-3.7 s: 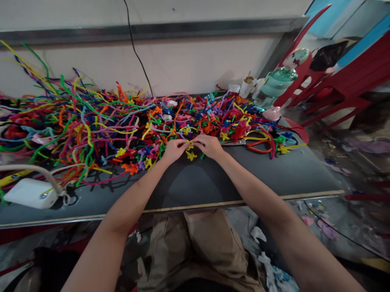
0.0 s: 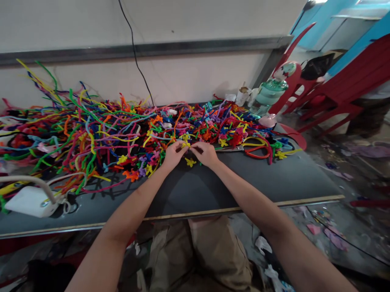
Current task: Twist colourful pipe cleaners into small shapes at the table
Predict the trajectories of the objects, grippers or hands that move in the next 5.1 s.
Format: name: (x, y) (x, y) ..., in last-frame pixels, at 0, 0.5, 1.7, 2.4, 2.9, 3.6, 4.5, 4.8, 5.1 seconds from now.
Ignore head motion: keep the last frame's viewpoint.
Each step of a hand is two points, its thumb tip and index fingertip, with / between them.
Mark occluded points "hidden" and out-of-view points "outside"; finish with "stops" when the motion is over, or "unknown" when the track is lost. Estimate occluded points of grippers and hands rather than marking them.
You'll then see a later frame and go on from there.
short yellow pipe cleaner: (186, 145) (187, 147) (188, 145) (185, 147) (188, 147) (188, 147) (187, 149) (191, 149) (191, 151)
left hand: (189, 148)/(187, 148) (190, 147)/(188, 150) (189, 147)/(189, 148) (187, 148)/(187, 151) (189, 148)/(188, 152) (188, 147)/(189, 149) (188, 147)/(187, 151) (190, 149)/(189, 152) (192, 151)/(190, 155)

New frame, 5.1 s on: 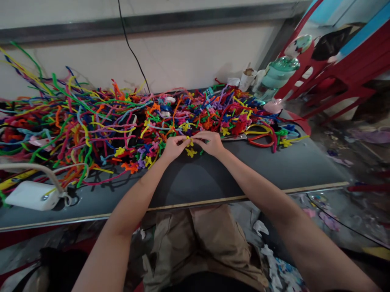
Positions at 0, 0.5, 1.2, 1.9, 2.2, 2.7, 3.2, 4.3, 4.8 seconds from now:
short yellow pipe cleaner: (191, 141) (189, 143) (187, 133) (190, 142) (188, 144) (189, 140) (189, 146) (189, 138) (189, 136)
left hand: (192, 141)/(190, 145) (192, 142)/(189, 146) (188, 135)/(187, 137) (191, 142)/(190, 145) (191, 145)/(189, 148) (188, 138)/(188, 140) (188, 144)/(188, 147) (189, 138)/(189, 138) (190, 138)/(185, 136)

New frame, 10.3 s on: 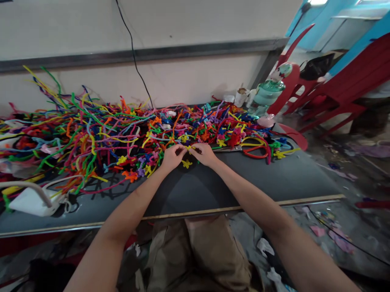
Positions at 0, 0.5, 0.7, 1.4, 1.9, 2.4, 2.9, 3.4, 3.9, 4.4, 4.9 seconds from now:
short yellow pipe cleaner: (188, 149) (188, 152) (190, 149) (190, 148) (190, 152) (192, 155) (191, 157) (191, 148) (189, 147) (189, 149) (191, 153)
left hand: (186, 150)/(186, 152) (186, 150)/(185, 151) (186, 149)/(186, 151) (189, 148)/(188, 151) (192, 153)/(189, 154) (191, 153)/(191, 152) (190, 156)/(189, 157) (189, 152)/(189, 149) (189, 149)/(188, 149) (191, 150)/(189, 150) (194, 154)/(191, 152)
right hand: (188, 149)/(191, 155) (188, 152)/(195, 159) (189, 150)/(194, 158) (189, 150)/(193, 157) (188, 153)/(192, 159) (190, 153)/(194, 160) (189, 158)/(193, 163) (188, 150)/(193, 159) (189, 151)/(192, 157) (190, 152)/(193, 157) (189, 156)/(192, 157)

